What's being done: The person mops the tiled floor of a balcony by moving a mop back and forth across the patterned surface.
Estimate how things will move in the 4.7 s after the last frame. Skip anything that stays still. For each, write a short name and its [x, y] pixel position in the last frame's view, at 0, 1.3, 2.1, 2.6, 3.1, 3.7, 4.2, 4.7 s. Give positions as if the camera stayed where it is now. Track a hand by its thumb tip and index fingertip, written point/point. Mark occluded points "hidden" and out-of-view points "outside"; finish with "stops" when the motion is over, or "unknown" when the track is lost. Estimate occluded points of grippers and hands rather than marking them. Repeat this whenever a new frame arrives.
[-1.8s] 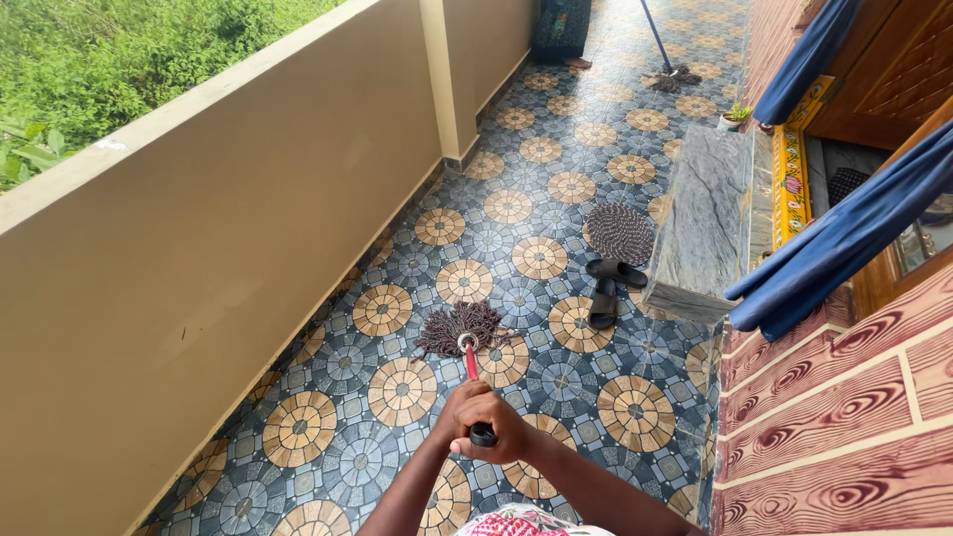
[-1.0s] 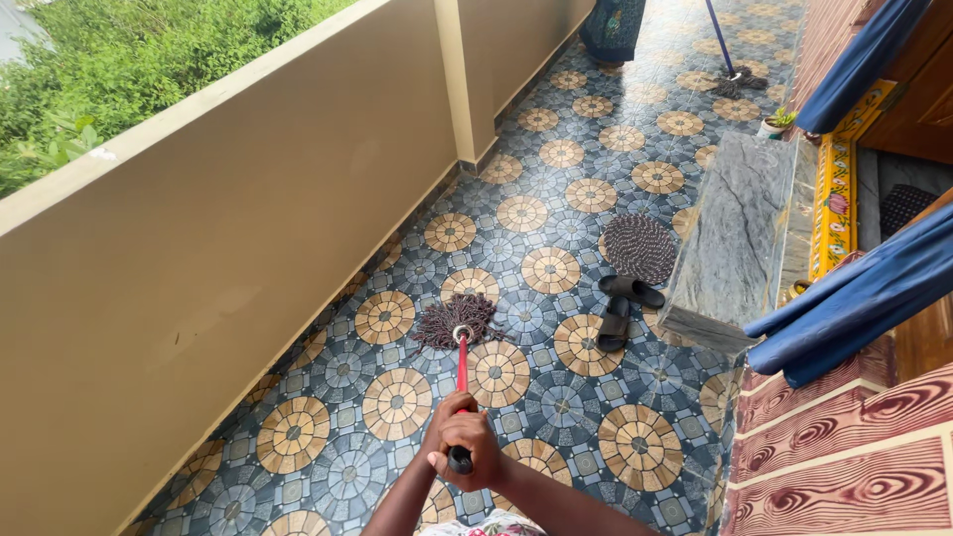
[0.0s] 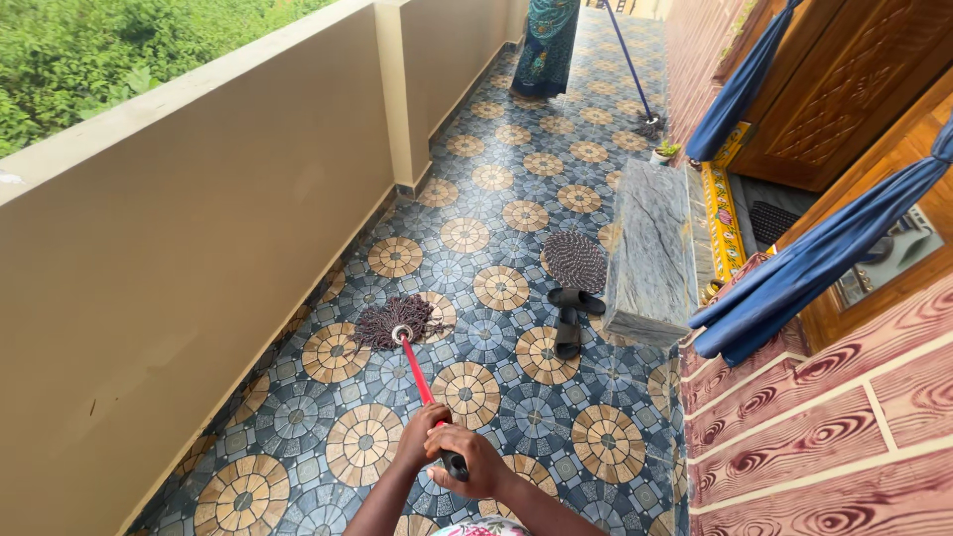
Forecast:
string mop with red handle: [404, 338] [304, 397] [465, 395] [464, 356] [461, 394] [451, 376] [453, 386] [452, 396]
left hand: [452, 434]/[445, 425] [399, 465]/[395, 456] [509, 460]/[504, 450] [496, 436]/[492, 428] [510, 444]/[503, 439] [497, 444]/[493, 435] [503, 444]/[500, 437] [512, 456]/[507, 445]
right hand: [431, 475]/[435, 457] [385, 515]/[395, 507] [489, 508]/[507, 498] [477, 477]/[491, 469] [486, 491]/[506, 487] [477, 480]/[492, 477] [481, 483]/[496, 478] [496, 487]/[510, 486]

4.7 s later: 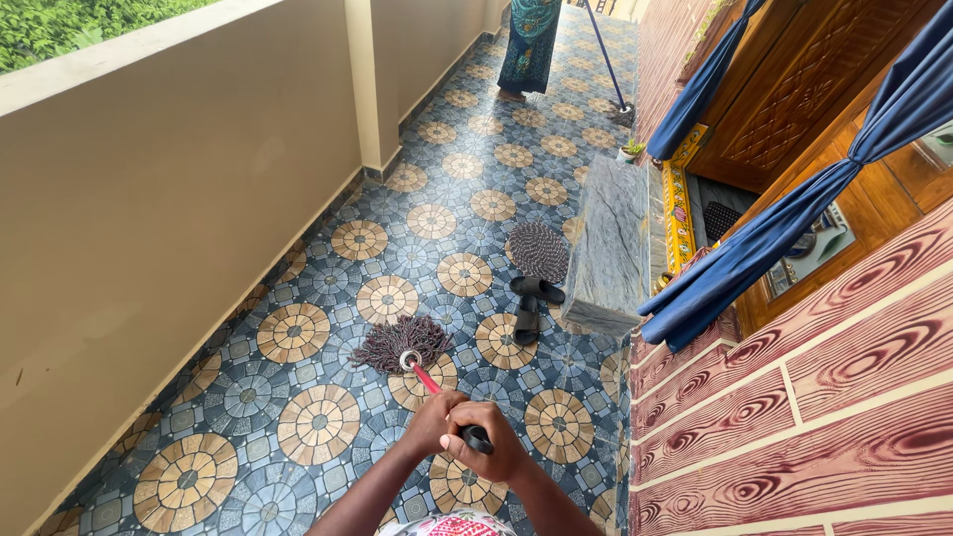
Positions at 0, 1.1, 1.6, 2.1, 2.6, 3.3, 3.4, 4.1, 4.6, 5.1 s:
string mop with red handle: [412, 363] [414, 347] [414, 330] [400, 321] [362, 322] [202, 392] [186, 413] outside outside [261, 476]
left hand: [468, 425]/[464, 416] [459, 423]/[457, 413] [447, 411]/[442, 409] [431, 413]/[426, 406] [404, 417]/[398, 410] [332, 452]/[320, 446] [326, 460]/[313, 455] outside [324, 506]/[313, 522] [423, 486]/[410, 484]
right hand: [446, 443]/[461, 444] [432, 450]/[449, 449] [417, 445]/[427, 439] [399, 450]/[410, 432] [364, 464]/[375, 443] [324, 508]/[321, 486] [321, 519]/[315, 497] outside [349, 530]/[338, 529] [431, 535]/[433, 519]

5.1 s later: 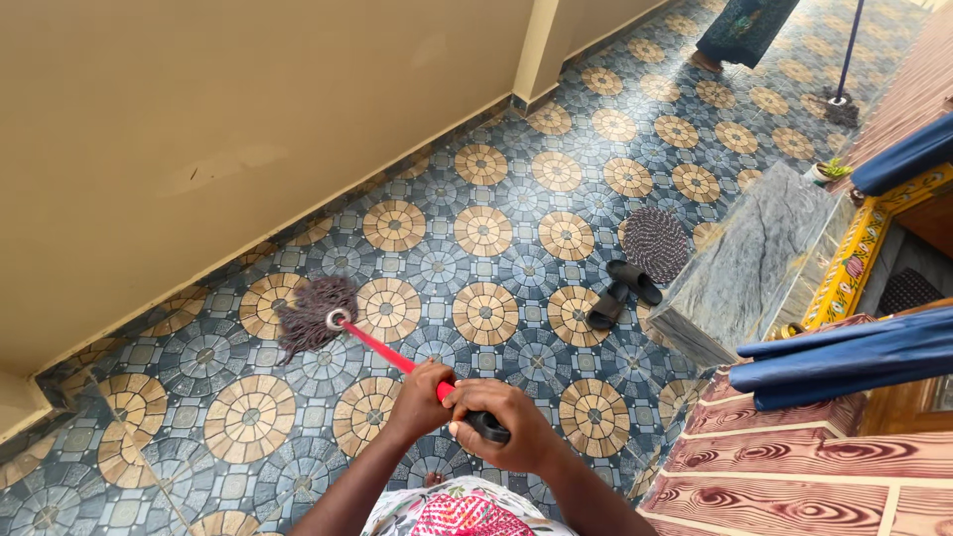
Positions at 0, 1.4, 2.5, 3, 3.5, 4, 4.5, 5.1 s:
string mop with red handle: [341, 322] [229, 506] [361, 461] [317, 494] outside [249, 518] outside outside
left hand: [460, 394]/[450, 387] [415, 488]/[398, 499] [463, 521]/[444, 505] outside outside outside outside outside
right hand: [453, 432]/[460, 421] outside outside outside outside outside outside outside

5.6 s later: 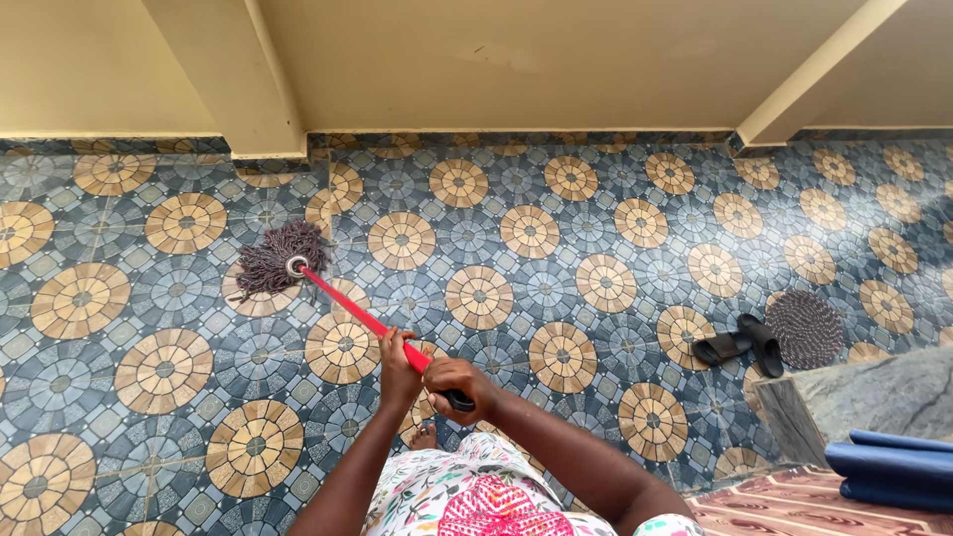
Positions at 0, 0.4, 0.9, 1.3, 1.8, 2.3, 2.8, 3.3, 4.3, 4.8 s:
string mop with red handle: [301, 268] [408, 232] [549, 263] [547, 279] [401, 257] [312, 332] [332, 277] [260, 212] [241, 281] [309, 218]
left hand: [431, 353]/[409, 337] [476, 352]/[467, 331] [508, 376]/[512, 358] [512, 360]/[516, 350] [431, 350]/[434, 338] [449, 369]/[441, 377] [441, 349]/[427, 358] [370, 303]/[362, 304] [387, 280]/[377, 294] [417, 242]/[409, 251]
right hand: [436, 396]/[442, 397] [462, 399]/[470, 399] [455, 414]/[473, 416] [451, 406]/[470, 403] [414, 426]/[433, 419] [450, 455]/[467, 451] [419, 433]/[439, 426] [365, 372]/[365, 356] [414, 302]/[423, 296] [446, 251]/[462, 242]

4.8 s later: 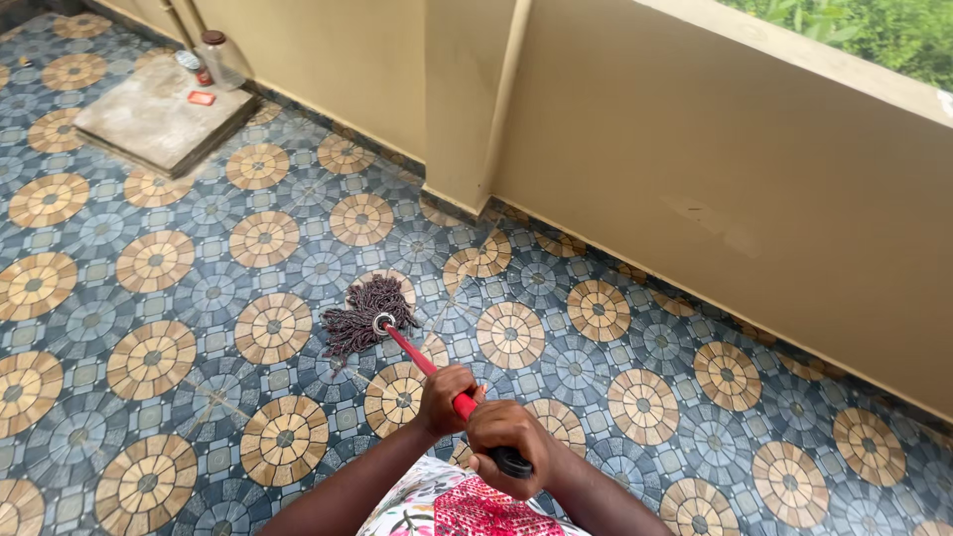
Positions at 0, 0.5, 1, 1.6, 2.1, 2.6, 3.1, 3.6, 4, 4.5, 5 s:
string mop with red handle: [386, 325] [495, 276] [488, 251] [501, 204] [618, 222] [614, 268] [592, 209] [604, 247] [551, 327] [490, 447] [496, 367]
left hand: [484, 387]/[469, 393] [535, 363]/[521, 361] [520, 340]/[515, 334] [537, 312]/[542, 295] [603, 328]/[597, 319] [547, 335]/[560, 339] [518, 286]/[530, 292] [532, 313]/[535, 308] [470, 386]/[481, 384] [413, 453]/[421, 455] [416, 411]/[432, 417]
right hand: [472, 462]/[500, 457] [494, 399]/[513, 408] [452, 315]/[479, 332] [514, 246]/[536, 267] [566, 260]/[576, 279] [523, 229]/[523, 252] [493, 175]/[494, 196] [489, 236]/[489, 249] [433, 299]/[426, 316] [385, 350]/[378, 362] [385, 296]/[389, 318]

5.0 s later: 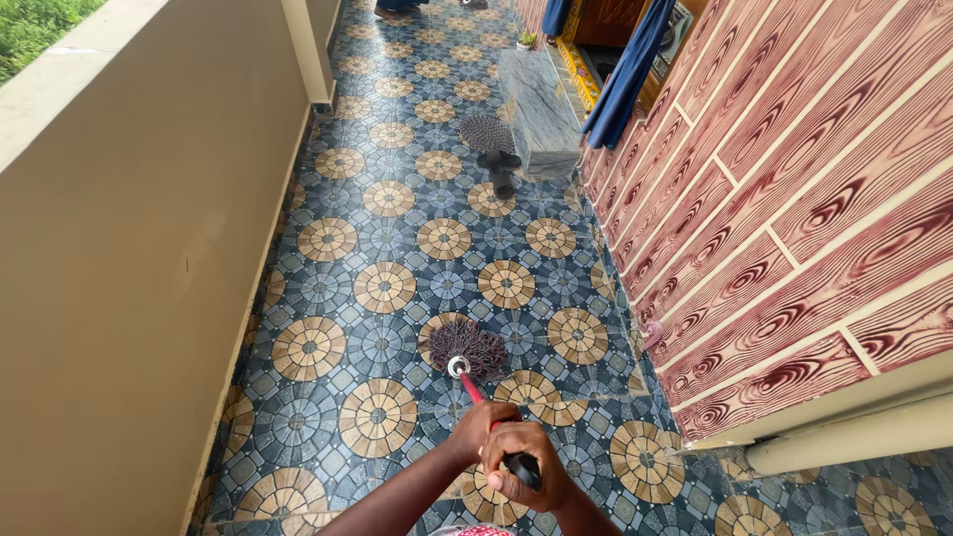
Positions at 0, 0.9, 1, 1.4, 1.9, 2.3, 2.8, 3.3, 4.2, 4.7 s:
string mop with red handle: [460, 369] [267, 402] [278, 403] [398, 394] [490, 330] [558, 353] [572, 279] [562, 250] [430, 227] [502, 211]
left hand: [516, 443]/[510, 429] [394, 446]/[391, 425] [404, 449]/[401, 427] [475, 448]/[468, 431] [519, 400]/[519, 369] [574, 423]/[576, 410] [570, 371]/[568, 364] [578, 340]/[571, 336] [486, 287]/[482, 280] [539, 262]/[535, 253]
right hand: [489, 481]/[497, 474] [340, 488]/[368, 480] [353, 486]/[378, 480] [428, 481]/[450, 480] [502, 408]/[515, 411] [550, 439]/[568, 443] [545, 387]/[560, 384] [558, 343]/[570, 342] [497, 298]/[503, 292] [548, 268]/[558, 264]

